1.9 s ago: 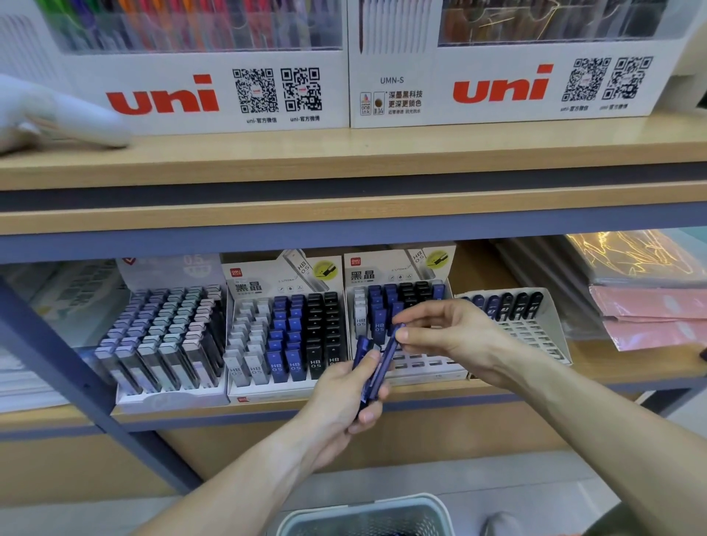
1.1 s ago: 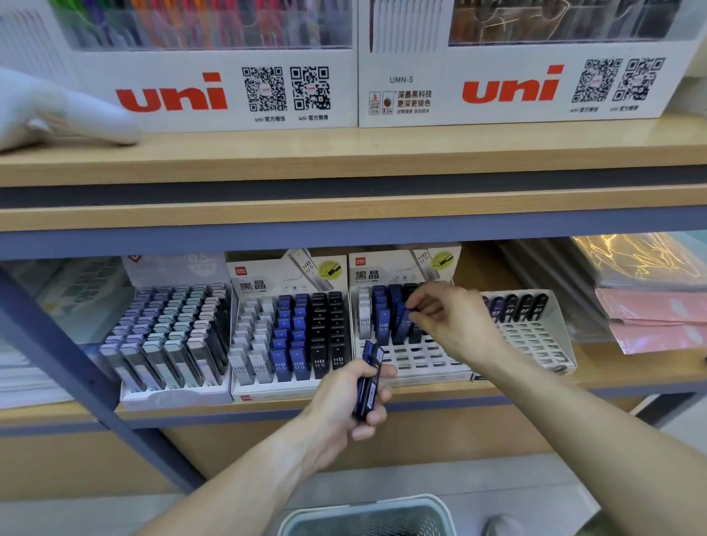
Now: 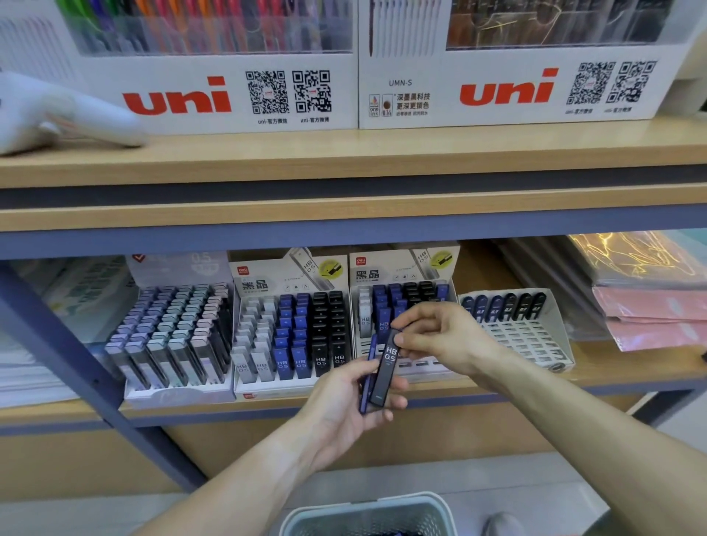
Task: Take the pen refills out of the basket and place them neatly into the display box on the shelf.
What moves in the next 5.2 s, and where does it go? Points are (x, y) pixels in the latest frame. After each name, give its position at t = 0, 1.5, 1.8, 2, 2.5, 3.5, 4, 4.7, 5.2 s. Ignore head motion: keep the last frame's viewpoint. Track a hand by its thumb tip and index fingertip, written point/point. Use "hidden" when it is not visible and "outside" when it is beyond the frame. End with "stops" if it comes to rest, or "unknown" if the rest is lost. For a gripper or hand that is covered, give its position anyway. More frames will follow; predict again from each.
black lead refill case: (386, 368) (416, 325) hidden hidden hidden hidden (419, 319) stops
blue lead refill case: (368, 376) (384, 361) (382, 365) (388, 344) (393, 332) (385, 329) (386, 323) stops
left hand: (380, 363)/(398, 369) (384, 367)/(389, 355) (394, 381)/(382, 361) (387, 376)/(377, 355) (378, 376)/(379, 352) (369, 377)/(374, 348) (357, 504)/(368, 478) outside outside
right hand: (397, 341)/(395, 330) (416, 314)/(413, 309) (391, 341)/(393, 330) (398, 327)/(402, 316) (403, 320)/(399, 314) (388, 334)/(383, 314) (385, 525)/(379, 490) outside outside

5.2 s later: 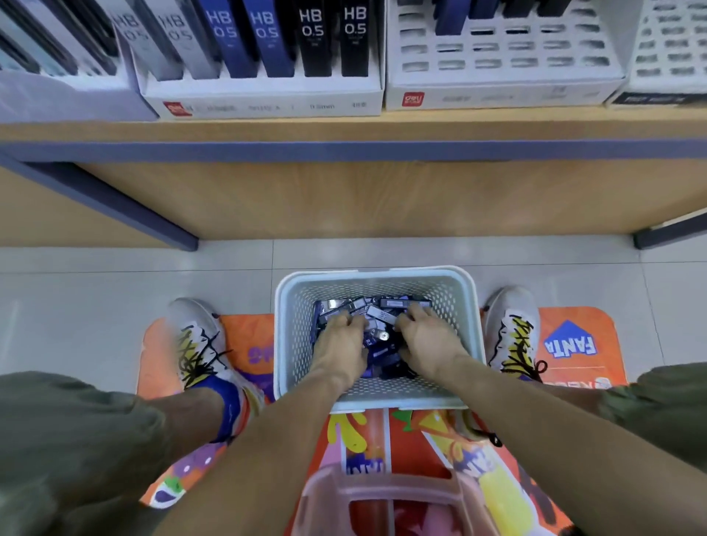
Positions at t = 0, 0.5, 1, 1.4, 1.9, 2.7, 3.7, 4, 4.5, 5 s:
black lead refill case: hidden hidden hidden hidden (383, 306) outside outside outside outside hidden
white lead refill case: hidden hidden hidden (366, 310) (364, 262) outside outside outside outside outside
pale grey lead refill case: hidden hidden hidden (353, 303) (342, 269) outside outside outside outside outside
left hand: (359, 348)/(362, 318) (339, 346)/(349, 305) (343, 331)/(346, 310) (357, 306)/(361, 315) (394, 258)/(367, 303) outside outside outside outside outside
right hand: (407, 348)/(403, 325) (404, 344)/(399, 318) (388, 344)/(391, 325) (371, 344)/(382, 326) (386, 316)/(380, 315) outside outside outside outside outside

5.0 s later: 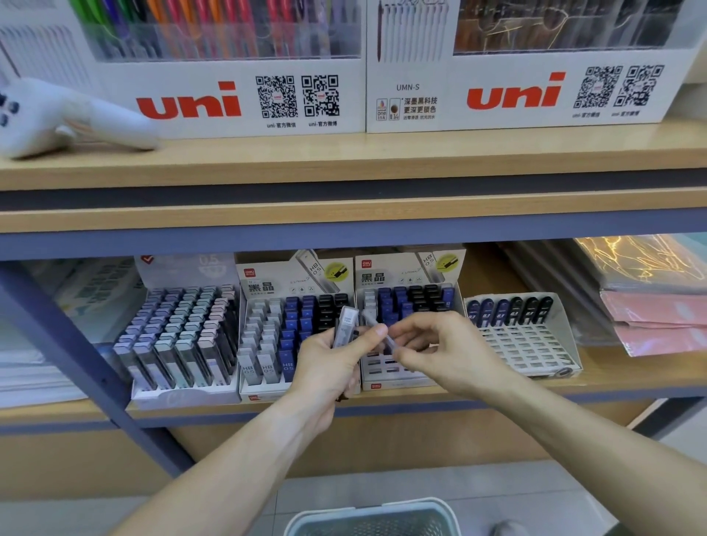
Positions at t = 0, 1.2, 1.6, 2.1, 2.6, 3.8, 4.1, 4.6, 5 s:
white lead refill case: (381, 335) (382, 324) (383, 316) (370, 324) (369, 326) (368, 313) hidden hidden hidden
pale grey lead refill case: (345, 329) (344, 336) (336, 341) (328, 357) (335, 353) (374, 329) (371, 335) stops
slim black refill tube: hidden hidden hidden (325, 408) (340, 396) (331, 375) (337, 378) (347, 374) (354, 372)
black lead refill case: hidden hidden hidden hidden hidden (321, 412) (327, 389) (330, 383) (339, 378)
left hand: (382, 326)/(375, 338) (388, 344)/(376, 338) (372, 340)/(360, 344) (332, 356)/(347, 374) (350, 351)/(361, 355) (333, 366)/(354, 376) (338, 359)/(358, 358) (346, 359)/(355, 360) (358, 359)/(369, 356)
right hand: (395, 353)/(386, 338) (387, 303)/(384, 291) (388, 294)/(392, 281) (370, 311)/(366, 303) (373, 319)/(368, 315) (382, 314)/(372, 304) (374, 323)/(362, 315) (374, 326)/(366, 320) (355, 334)/(358, 332)

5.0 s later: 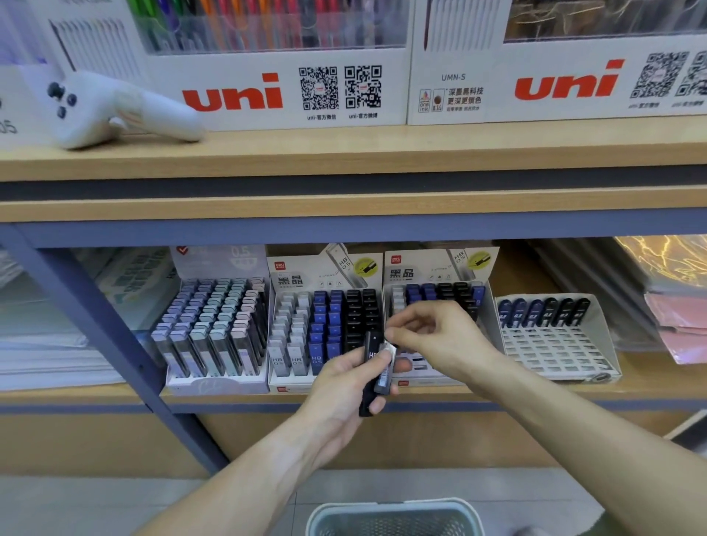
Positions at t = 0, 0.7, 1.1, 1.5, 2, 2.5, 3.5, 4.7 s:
slim black refill tube: (384, 368) (430, 351) (483, 345) (562, 318) (554, 316) (553, 316) hidden (550, 311)
black lead refill case: (369, 374) (393, 375) (429, 374) (505, 365) hidden hidden (449, 340) (465, 328)
left hand: (389, 355)/(399, 353) (430, 362)/(432, 357) (454, 351)/(477, 359) (531, 333)/(542, 341) (537, 316)/(526, 313) (541, 322)/(539, 320) (443, 349)/(457, 351) (452, 374)/(460, 340)
right hand: (387, 330)/(389, 328) (446, 327)/(446, 317) (503, 330)/(509, 322) (585, 313)/(582, 305) (575, 314)/(562, 307) (587, 321)/(560, 298) (462, 318)/(463, 302) (479, 331)/(478, 310)

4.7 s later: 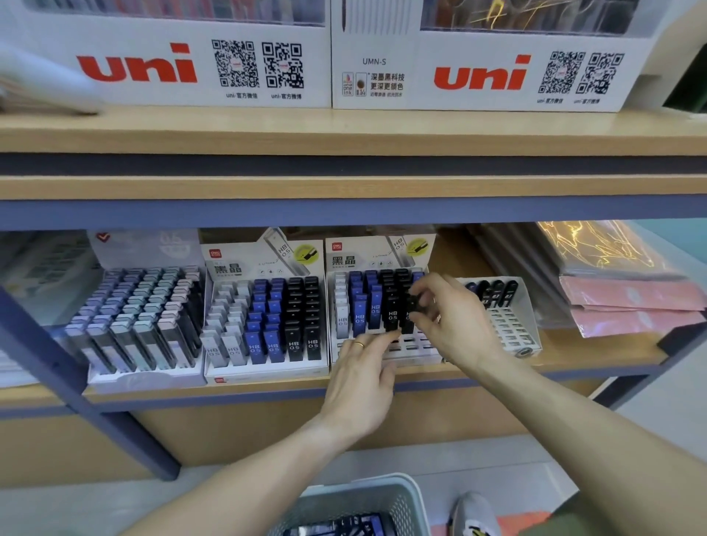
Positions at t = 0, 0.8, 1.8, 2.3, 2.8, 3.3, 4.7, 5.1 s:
left hand: (388, 357)/(397, 323) outside outside outside outside outside outside (340, 525)/(335, 531)
right hand: (414, 314)/(413, 294) outside outside outside outside outside outside outside

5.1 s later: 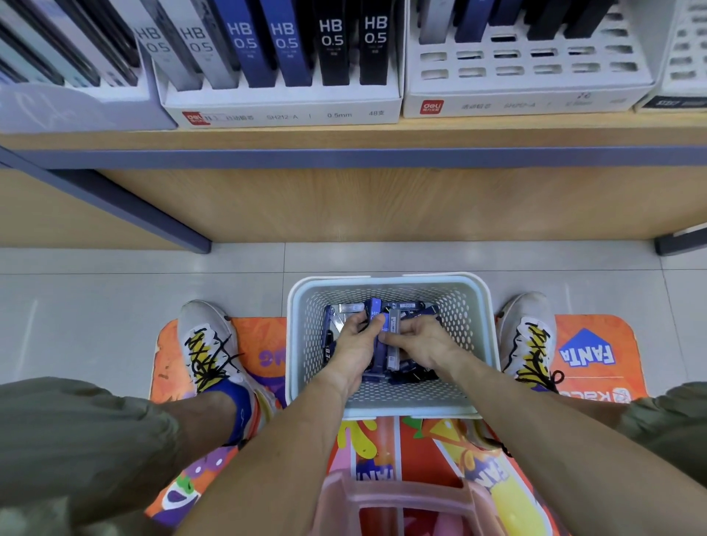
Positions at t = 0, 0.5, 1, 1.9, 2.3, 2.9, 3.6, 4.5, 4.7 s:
white lead refill case: (393, 338) (394, 332) (453, 241) outside outside outside outside outside outside
blue lead refill case: (380, 351) (379, 341) (396, 314) (400, 82) outside outside (387, 16) outside outside
blue lead refill case: (374, 316) (367, 312) (385, 278) outside outside outside outside outside outside
left hand: (386, 312)/(379, 315) (385, 317)/(390, 314) (412, 288)/(408, 284) outside/(478, 50) outside outside outside outside outside/(475, 20)
right hand: (377, 337)/(379, 342) (379, 331)/(385, 323) (428, 262)/(424, 249) outside outside outside outside outside outside

